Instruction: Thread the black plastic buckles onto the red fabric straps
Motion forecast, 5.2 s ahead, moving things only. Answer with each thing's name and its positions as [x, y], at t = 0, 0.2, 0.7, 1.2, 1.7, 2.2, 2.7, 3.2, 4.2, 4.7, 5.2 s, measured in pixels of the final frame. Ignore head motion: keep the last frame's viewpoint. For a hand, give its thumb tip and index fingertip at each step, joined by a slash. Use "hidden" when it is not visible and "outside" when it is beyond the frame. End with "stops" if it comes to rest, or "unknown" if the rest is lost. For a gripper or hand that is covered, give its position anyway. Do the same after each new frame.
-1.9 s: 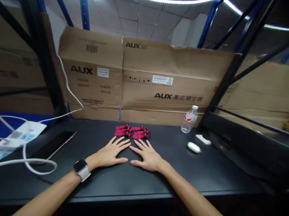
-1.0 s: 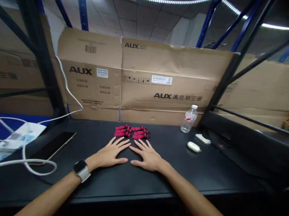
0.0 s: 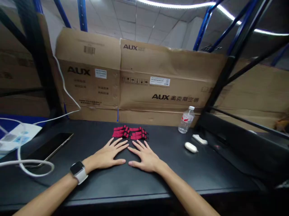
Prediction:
red fabric strap: [120, 135] [120, 135] [120, 135] [120, 135] [120, 135] [121, 135] [121, 143] [120, 140] [124, 142] [123, 143] [123, 137]

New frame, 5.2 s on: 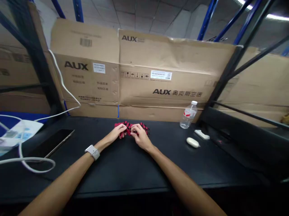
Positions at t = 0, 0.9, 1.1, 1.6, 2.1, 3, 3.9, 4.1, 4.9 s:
red fabric strap: [124, 133] [126, 134] [126, 134] [126, 129] [128, 132] [132, 137] [128, 135] [132, 134] [134, 138]
large black plastic buckle: hidden hidden hidden hidden [132, 133] [154, 137] [156, 142] stops
small black plastic buckle: hidden hidden hidden hidden hidden hidden [138, 134] [150, 132] hidden
left hand: [128, 127]/[127, 130] [128, 128]/[128, 129] [128, 128]/[127, 130] [126, 125]/[126, 128] [121, 124]/[121, 127] [122, 129]/[125, 130] [125, 135]/[123, 134] [122, 134]/[119, 134] [122, 140]/[121, 137]
right hand: [132, 133]/[131, 133] [130, 134]/[129, 130] [130, 134]/[129, 132] [130, 134]/[129, 133] [134, 134]/[130, 132] [155, 138]/[154, 138] [137, 139]/[136, 133] [150, 136]/[149, 132] [148, 130]/[147, 127]

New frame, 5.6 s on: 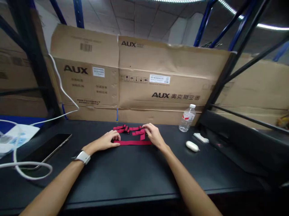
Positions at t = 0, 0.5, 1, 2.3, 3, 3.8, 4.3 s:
red fabric strap: [141, 134] [125, 148] [125, 146] [136, 139] [128, 135] [133, 137] [129, 139]
large black plastic buckle: hidden hidden hidden [133, 135] [157, 139] hidden hidden
left hand: [120, 144]/[120, 141] [130, 138]/[133, 136] [128, 135]/[132, 134] [119, 126]/[122, 130] [123, 132]/[123, 131] [123, 135]/[127, 128] [127, 139]/[128, 136]
right hand: [146, 129]/[141, 128] [129, 141]/[127, 138] [130, 139]/[128, 138] [136, 138]/[132, 141] [161, 142]/[155, 140] [144, 133]/[141, 130] [130, 143]/[128, 135]

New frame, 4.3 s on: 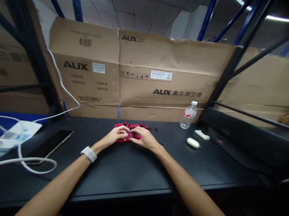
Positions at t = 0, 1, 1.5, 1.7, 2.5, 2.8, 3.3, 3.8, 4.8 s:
red fabric strap: [130, 136] [133, 136] [136, 139] stops
red fabric strap: [140, 129] [140, 129] [140, 129] [140, 129] [140, 128] [127, 139] [125, 140] [126, 134] [127, 128]
small black plastic buckle: [132, 136] [160, 130] hidden hidden hidden [159, 130] stops
left hand: [128, 135]/[129, 133] [119, 133]/[120, 133] [124, 140]/[123, 136] [124, 139]/[123, 136] [124, 138]/[124, 136] [128, 132]/[131, 132] [129, 132]/[133, 133] [127, 130]/[131, 129] [122, 123]/[126, 127]
right hand: [131, 140]/[129, 132] [161, 132]/[159, 128] [159, 131]/[157, 127] [151, 129]/[149, 125] [143, 126]/[141, 123] [132, 135]/[131, 135] [130, 136]/[128, 134] [129, 136]/[129, 135] [133, 134]/[129, 134]

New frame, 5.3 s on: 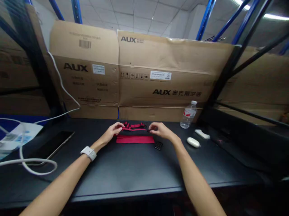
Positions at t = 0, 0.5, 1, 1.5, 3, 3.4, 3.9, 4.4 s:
red fabric strap: [132, 130] [131, 135] [131, 135] [129, 135] [133, 134] [135, 136] stops
large black plastic buckle: [149, 130] [158, 136] [156, 138] hidden [158, 140] [158, 140] [158, 140] hidden
small black plastic buckle: hidden hidden hidden [131, 136] [147, 132] [158, 129] hidden hidden
left hand: [123, 128]/[124, 127] [126, 132]/[126, 132] [125, 132]/[128, 132] [129, 137]/[129, 132] [122, 132]/[123, 133] [122, 134]/[123, 134] [124, 136]/[124, 136] [124, 132]/[126, 127]
right hand: [151, 132]/[149, 131] [163, 137]/[157, 136] [159, 138]/[155, 137] [131, 140]/[130, 131] [147, 136]/[147, 132] [158, 131]/[158, 127] [154, 134]/[153, 130] [148, 132]/[147, 131]

